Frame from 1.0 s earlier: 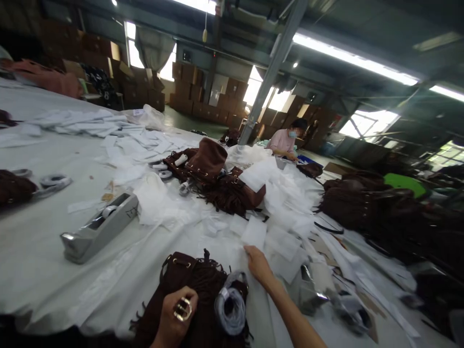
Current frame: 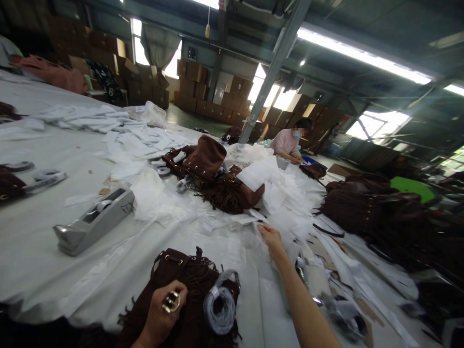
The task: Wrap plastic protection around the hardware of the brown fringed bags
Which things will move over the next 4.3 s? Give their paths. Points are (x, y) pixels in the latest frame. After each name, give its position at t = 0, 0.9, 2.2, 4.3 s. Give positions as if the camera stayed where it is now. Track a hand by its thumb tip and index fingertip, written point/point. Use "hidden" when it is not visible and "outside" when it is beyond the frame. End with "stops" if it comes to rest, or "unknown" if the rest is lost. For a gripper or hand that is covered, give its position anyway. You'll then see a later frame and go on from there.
brown fringed bag: (185, 298) (185, 298) (175, 320) (175, 344)
brown bag strap with gold hardware: (171, 302) (168, 311) (168, 310) (165, 307)
translucent plastic sleeve: (258, 227) (265, 273) (204, 328) (188, 302)
left hand: (186, 290)/(183, 302) (185, 299)/(183, 312) (184, 301)/(182, 313) (187, 313)/(179, 313)
right hand: (259, 223)/(257, 227) (266, 271)/(263, 264) (212, 347)/(208, 337) unknown

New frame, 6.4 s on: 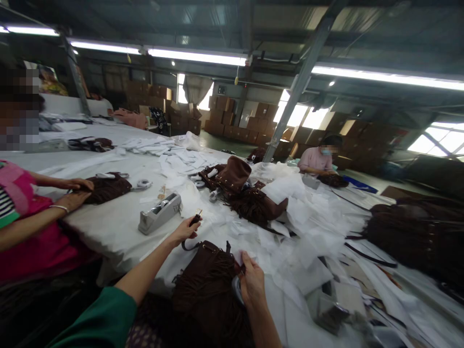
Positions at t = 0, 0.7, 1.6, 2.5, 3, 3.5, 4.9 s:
brown fringed bag: (207, 290) (215, 299) (215, 302) (210, 274) (207, 274) (206, 276) (195, 263)
brown bag strap with gold hardware: (194, 221) (224, 247) (222, 253) (221, 231) (219, 224) (216, 224) (209, 220)
translucent plastic sleeve: (241, 256) (251, 250) (227, 253) (227, 228) (223, 221) (221, 219) (217, 210)
left hand: (203, 221)/(202, 220) (226, 247)/(223, 254) (221, 254)/(221, 251) (219, 239)/(224, 218) (221, 231)/(220, 218) (214, 229)/(211, 238) (203, 224)/(206, 232)
right hand: (242, 251)/(241, 253) (250, 246)/(245, 249) (231, 249)/(224, 254) (228, 222)/(226, 232) (220, 225)/(217, 229) (213, 228)/(213, 240) (209, 216)/(209, 223)

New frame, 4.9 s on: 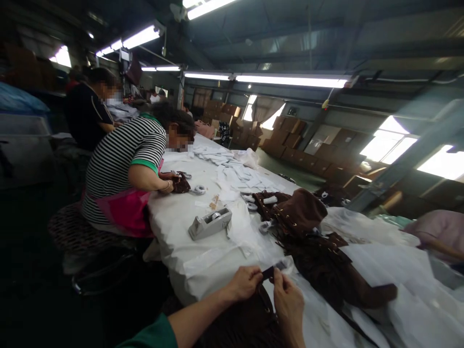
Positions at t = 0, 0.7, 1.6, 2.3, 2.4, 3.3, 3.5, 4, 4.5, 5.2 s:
brown fringed bag: (243, 324) (250, 310) (242, 324) outside outside outside outside outside outside outside
brown bag strap with gold hardware: (270, 273) (269, 272) (265, 275) (261, 279) (262, 280) (263, 277) (268, 283) (291, 290) (306, 300) (316, 299)
translucent plastic sleeve: (284, 265) (278, 269) (271, 262) (267, 272) (268, 274) (264, 274) (269, 281) (296, 289) (308, 300) (320, 299)
left hand: (262, 273)/(262, 285) (262, 282)/(266, 284) (267, 287)/(268, 279) (258, 294)/(258, 294) (259, 294)/(259, 294) (259, 285)/(262, 285) (262, 291)/(267, 292) (265, 300)/(269, 304) (264, 307)/(267, 310) (314, 296)/(299, 303)
right hand: (275, 269)/(268, 276) (276, 268)/(273, 273) (270, 263)/(267, 272) (262, 285)/(258, 296) (264, 288)/(259, 296) (280, 288)/(266, 286) (281, 269)/(269, 272) (320, 279)/(317, 280) (364, 305)/(354, 310) (335, 323)/(337, 294)

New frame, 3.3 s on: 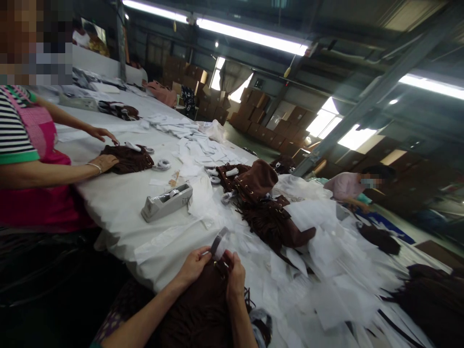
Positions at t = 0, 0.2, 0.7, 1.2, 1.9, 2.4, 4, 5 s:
brown fringed bag: (202, 311) (209, 310) (230, 304) (233, 313) (230, 345) stops
brown bag strap with gold hardware: (218, 245) (223, 249) (244, 249) (254, 256) (261, 257) (250, 259) (236, 256) (242, 257)
translucent plastic sleeve: (220, 242) (224, 246) (248, 248) (256, 256) (264, 257) (250, 259) (236, 256) (242, 258)
left hand: (214, 252)/(218, 251) (217, 257)/(222, 256) (219, 264)/(224, 265) (219, 270)/(222, 270) (259, 255)/(246, 264) (246, 265)/(243, 268) (240, 246)/(234, 249) (244, 259)/(243, 258)
right hand: (233, 251)/(221, 251) (236, 233)/(225, 238) (268, 236)/(265, 237) (298, 252)/(290, 257) (274, 274)/(279, 249) (265, 265)/(261, 248) unknown

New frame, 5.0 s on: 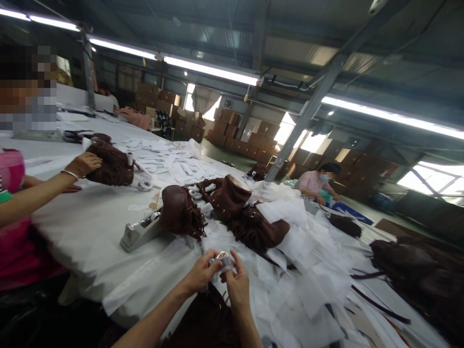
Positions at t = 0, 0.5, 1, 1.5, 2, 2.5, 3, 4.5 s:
brown bag strap with gold hardware: (223, 261) (222, 270) (217, 271) (214, 276) (211, 276) (213, 278) (214, 273) (215, 270)
translucent plastic sleeve: (223, 262) (222, 270) (217, 271) (214, 276) (211, 276) (213, 278) (214, 273) (215, 270)
left hand: (223, 261)/(224, 262) (223, 265)/(221, 273) (223, 258)/(225, 274) (221, 266)/(219, 275) (221, 275)/(215, 287) (221, 271)/(216, 286) (220, 275)/(218, 283) (226, 280)/(222, 292)
right hand: (224, 266)/(228, 251) (226, 276)/(221, 266) (226, 273)/(220, 260) (224, 274)/(220, 261) (218, 276)/(210, 275) (218, 285)/(210, 276) (217, 280)/(215, 276) (222, 286)/(218, 279)

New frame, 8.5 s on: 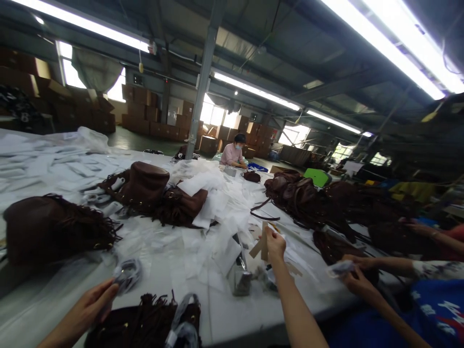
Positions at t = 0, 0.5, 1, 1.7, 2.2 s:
brown bag strap with gold hardware: (127, 275) (125, 276) (111, 275) (100, 278) (104, 276)
translucent plastic sleeve: (127, 275) (125, 276) (111, 275) (100, 278) (104, 276)
piece of clear tape: (271, 228) (274, 231) (226, 242) (108, 269) (113, 273)
left hand: (120, 284)/(120, 295) (119, 284)/(119, 294) (99, 278)/(104, 284) (99, 276)/(103, 284) (99, 271)/(108, 276)
right hand: (267, 225)/(265, 233) (274, 231)/(276, 235) unknown

